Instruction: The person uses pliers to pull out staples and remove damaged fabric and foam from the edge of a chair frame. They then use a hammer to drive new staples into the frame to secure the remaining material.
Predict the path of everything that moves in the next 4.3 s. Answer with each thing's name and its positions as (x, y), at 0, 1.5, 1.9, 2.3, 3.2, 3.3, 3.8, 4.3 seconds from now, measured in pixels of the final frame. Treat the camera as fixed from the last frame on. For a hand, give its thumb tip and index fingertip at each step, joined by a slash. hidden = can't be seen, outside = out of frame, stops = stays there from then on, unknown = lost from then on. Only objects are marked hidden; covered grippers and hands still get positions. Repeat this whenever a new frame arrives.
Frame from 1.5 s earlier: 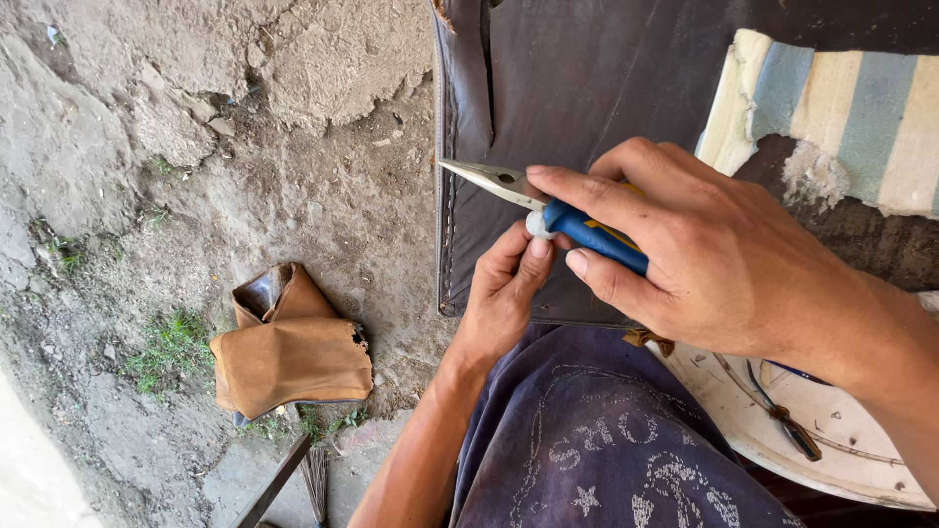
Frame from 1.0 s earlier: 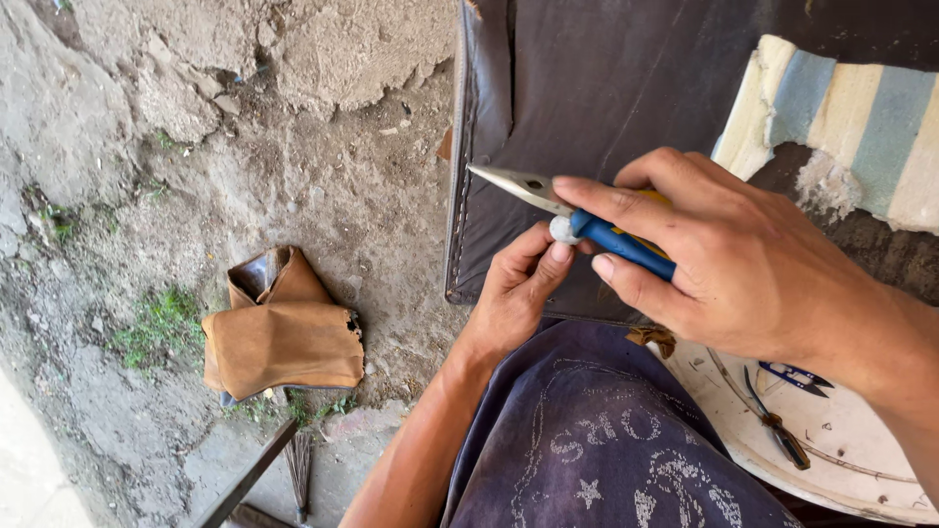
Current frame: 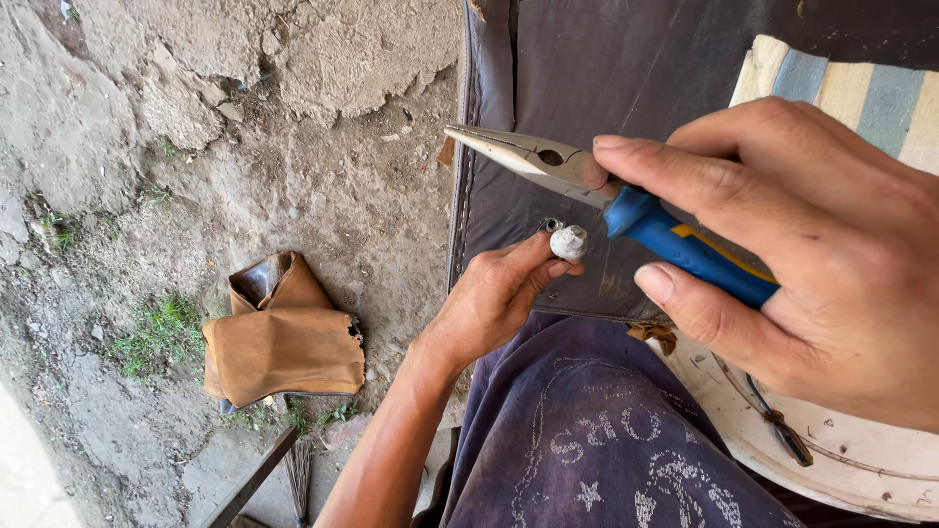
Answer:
blue and yellow needle-nose pliers: (616, 202) (776, 53) (632, 147) (617, 170) (642, 141) (748, 21) (594, 154) (642, 141)
white-handled screwdriver: (565, 252) (557, 245) (534, 206) (551, 212) (552, 230) (556, 226) (552, 216) (557, 216)
left hand: (566, 263)/(572, 262) (554, 257)/(559, 252) (541, 206)/(538, 203) (556, 218)/(563, 215) (561, 232)/(565, 231) (559, 234)/(563, 233) (558, 219)/(563, 220) (562, 219)/(563, 217)
right hand: (655, 272)/(619, 151) (643, 201)/(659, 70) (627, 221)/(628, 132) (626, 226)/(621, 142) (650, 195)/(633, 120) (670, 134)/(669, 59) (614, 189)/(598, 129) (627, 174)/(640, 109)

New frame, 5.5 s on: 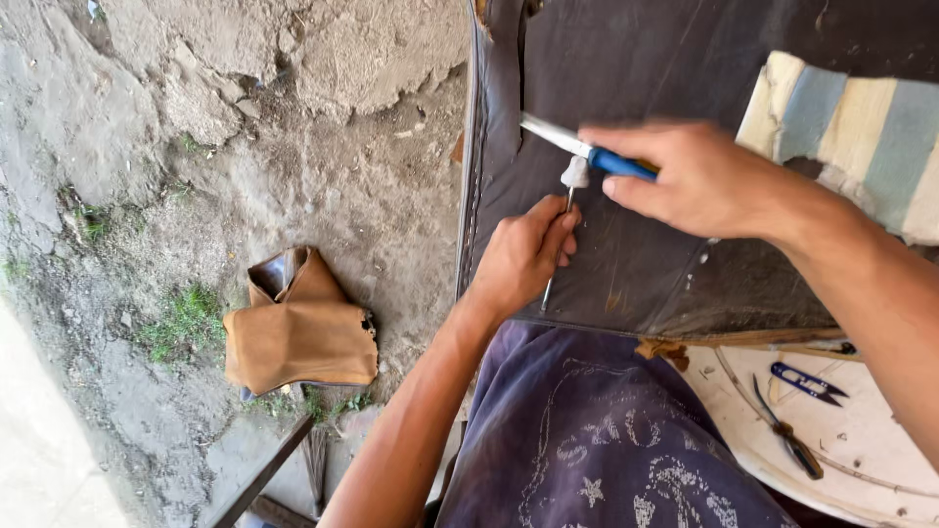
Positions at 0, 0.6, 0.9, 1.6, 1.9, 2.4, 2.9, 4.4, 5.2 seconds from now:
blue and yellow needle-nose pliers: (593, 154) (628, 148) (624, 152) (624, 157) (624, 160) (640, 193) (621, 262) (645, 221) (917, 192)
white-handled screwdriver: (566, 213) (556, 200) (532, 205) (537, 211) (539, 222) (555, 268) (568, 260) (561, 225) (591, 236)
left hand: (569, 222)/(569, 229) (561, 213)/(563, 211) (536, 205)/(542, 181) (540, 217)/(549, 198) (544, 230)/(545, 218) (555, 281)/(558, 264) (562, 281)/(562, 267) (563, 242)/(563, 230) (578, 263)/(584, 245)
right hand: (600, 173)/(588, 105) (626, 174)/(638, 110) (619, 188)/(632, 129) (619, 199)/(635, 136) (621, 202)/(637, 137) (637, 245)/(646, 160) (638, 317)/(634, 226) (643, 280)/(649, 185) (673, 287)/(673, 196)

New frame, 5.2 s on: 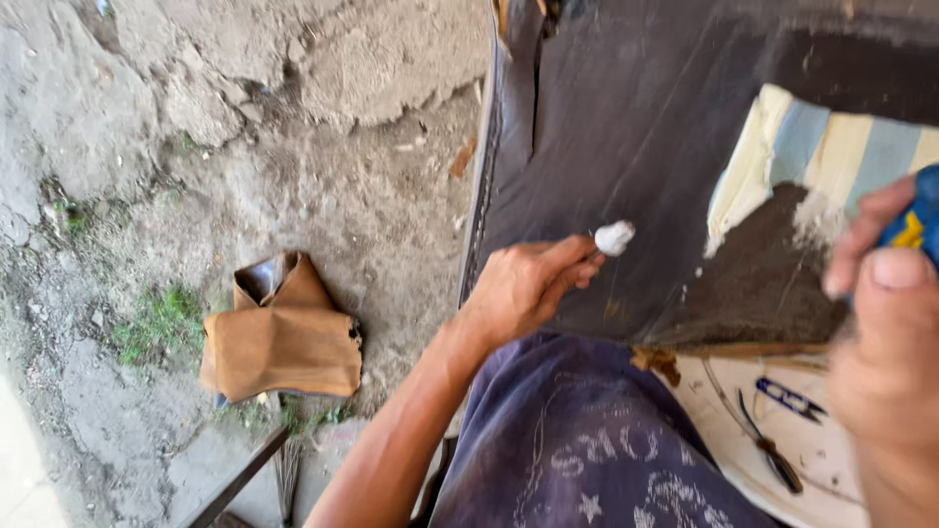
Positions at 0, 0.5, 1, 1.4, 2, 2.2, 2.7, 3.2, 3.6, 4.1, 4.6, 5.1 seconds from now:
blue and yellow needle-nose pliers: (917, 220) (632, 237) (673, 248) (652, 257) (605, 266) (848, 190) (588, 223) (644, 208) (641, 226) (625, 241) (665, 344) (566, 284)
white-handled screwdriver: (602, 246) (560, 222) (563, 210) (555, 240) (559, 261) (544, 258) (522, 251) (518, 213) (523, 221) (532, 243) (525, 274) (529, 280)
left hand: (587, 272)/(594, 255) (568, 229)/(569, 217) (567, 223)/(562, 220) (558, 257)/(553, 249) (553, 278)/(552, 256) (539, 279)/(540, 262) (529, 252)/(531, 243) (525, 219)/(512, 225) (527, 235)/(525, 230) (533, 266)/(525, 253) (522, 289)/(516, 279) (517, 293)/(523, 277)
right hand: (681, 298)/(686, 212) (647, 261)/(647, 200) (664, 279)/(675, 229) (647, 294)/(656, 238) (651, 283)/(681, 219) (684, 295)/(720, 181) (597, 258)/(588, 180) (638, 249)/(653, 173) (629, 268)/(640, 198) (613, 290)/(625, 204) (630, 368)/(687, 285) (580, 322)/(571, 246)

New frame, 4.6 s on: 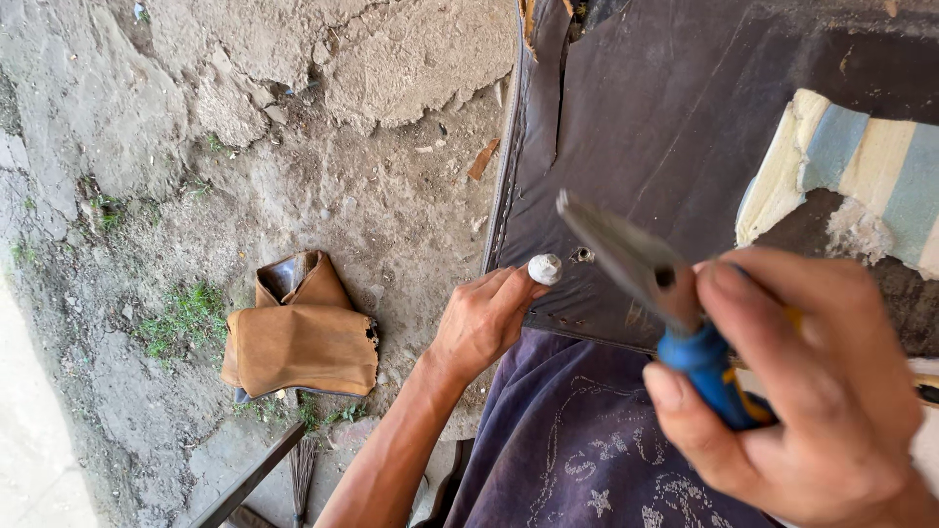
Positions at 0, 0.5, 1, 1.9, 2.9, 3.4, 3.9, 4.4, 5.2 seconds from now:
blue and yellow needle-nose pliers: (690, 337) (586, 281) (724, 154) (628, 233) (595, 187) (631, 198) (614, 236) (595, 262) (546, 355)
white-handled screwdriver: (541, 276) (546, 281) (544, 262) (548, 219) (555, 213) (524, 200) (504, 260) (494, 274) (517, 331)
left hand: (538, 290)/(533, 280) (534, 294)/(539, 278) (542, 282)/(536, 269) (550, 241)/(544, 232) (550, 234)/(542, 240) (524, 224)/(517, 225) (509, 290)/(505, 264) (505, 296)/(499, 282) (514, 333)/(528, 310)
right hand: (653, 364)/(713, 277) (600, 320)/(592, 242) (632, 212)/(654, 117) (627, 272)/(634, 198) (600, 231)/(598, 173) (622, 230)/(640, 173) (607, 270)/(624, 209) (591, 303)/(602, 234) (551, 397)/(521, 341)

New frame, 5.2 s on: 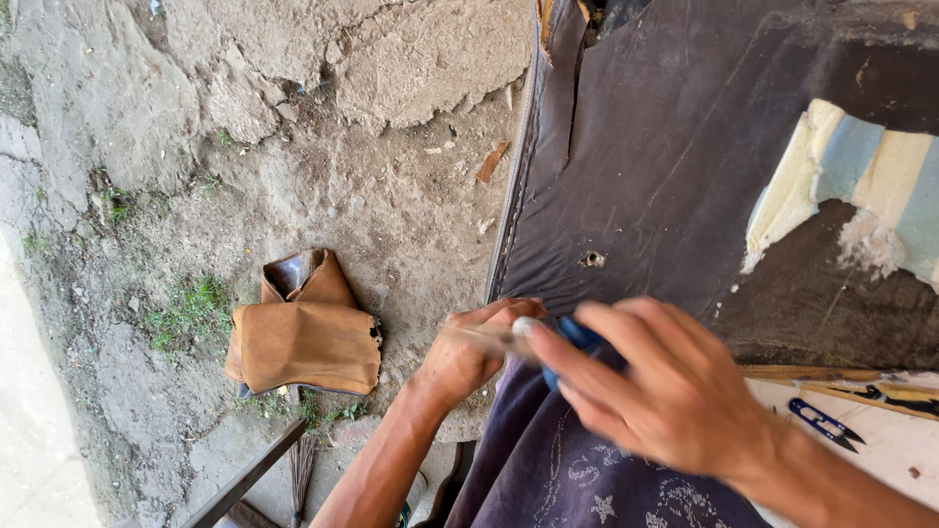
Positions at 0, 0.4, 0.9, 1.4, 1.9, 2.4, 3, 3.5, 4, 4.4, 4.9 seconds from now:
blue and yellow needle-nose pliers: (555, 349) (574, 299) (595, 253) (591, 233) (652, 209) (576, 208) (642, 132) (623, 196) (619, 207) (584, 140) (585, 170)
white-handled screwdriver: (522, 327) (519, 306) (520, 253) (523, 221) (530, 251) (541, 239) (531, 224) (523, 218) (516, 237) (521, 229) (527, 221)
left hand: (519, 329)/(535, 307) (504, 318)/(515, 306) (523, 280)/(517, 271) (527, 248)/(524, 234) (531, 277)/(530, 255) (531, 270)/(533, 260) (526, 262)/(530, 262) (525, 251)/(530, 251) (522, 262)/(525, 256) (525, 258)/(529, 263) (529, 251)/(533, 253)
right hand: (556, 392)/(531, 333) (578, 333)/(576, 248) (590, 284)/(607, 189) (592, 276)/(591, 194) (622, 259)/(652, 158) (560, 254)/(552, 180) (617, 182)/(653, 103) (608, 229)/(635, 169) (599, 233)/(627, 171) (589, 179)/(590, 91) (576, 195)/(578, 130)

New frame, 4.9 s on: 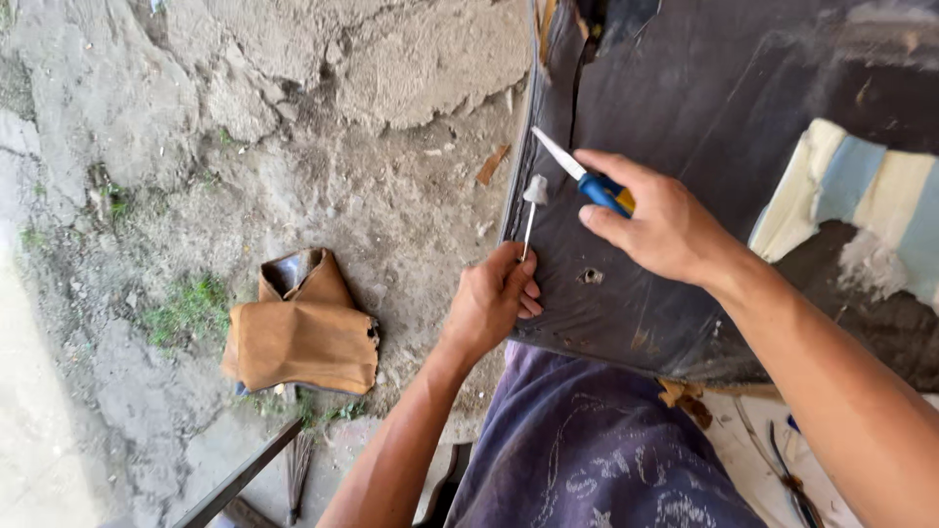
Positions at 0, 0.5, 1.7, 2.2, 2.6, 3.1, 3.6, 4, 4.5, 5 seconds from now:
blue and yellow needle-nose pliers: (587, 180) (598, 206) (573, 233) (564, 277) (588, 290) (533, 251) (635, 94) (549, 178) (602, 224) hidden
white-handled screwdriver: (528, 230) (501, 248) (493, 268) (508, 291) (515, 293) (502, 263) (501, 251) (508, 239) (498, 238) (527, 263)
left hand: (531, 261)/(535, 262) (507, 276)/(513, 267) (502, 290)/(500, 283) (503, 307)/(505, 298) (498, 303)/(510, 293) (504, 291)/(506, 278) (504, 285)/(506, 283) (513, 277)/(510, 271) (505, 272)/(508, 266) (530, 281)/(531, 265)
right hand: (578, 206)/(579, 139) (588, 236)/(600, 170) (573, 274)/(581, 207) (562, 326)/(571, 226) (586, 331)/(599, 244) (562, 303)/(536, 224) (570, 195)/(578, 101) (549, 240)/(563, 155) (599, 260)/(604, 194) (538, 272)/(527, 228)

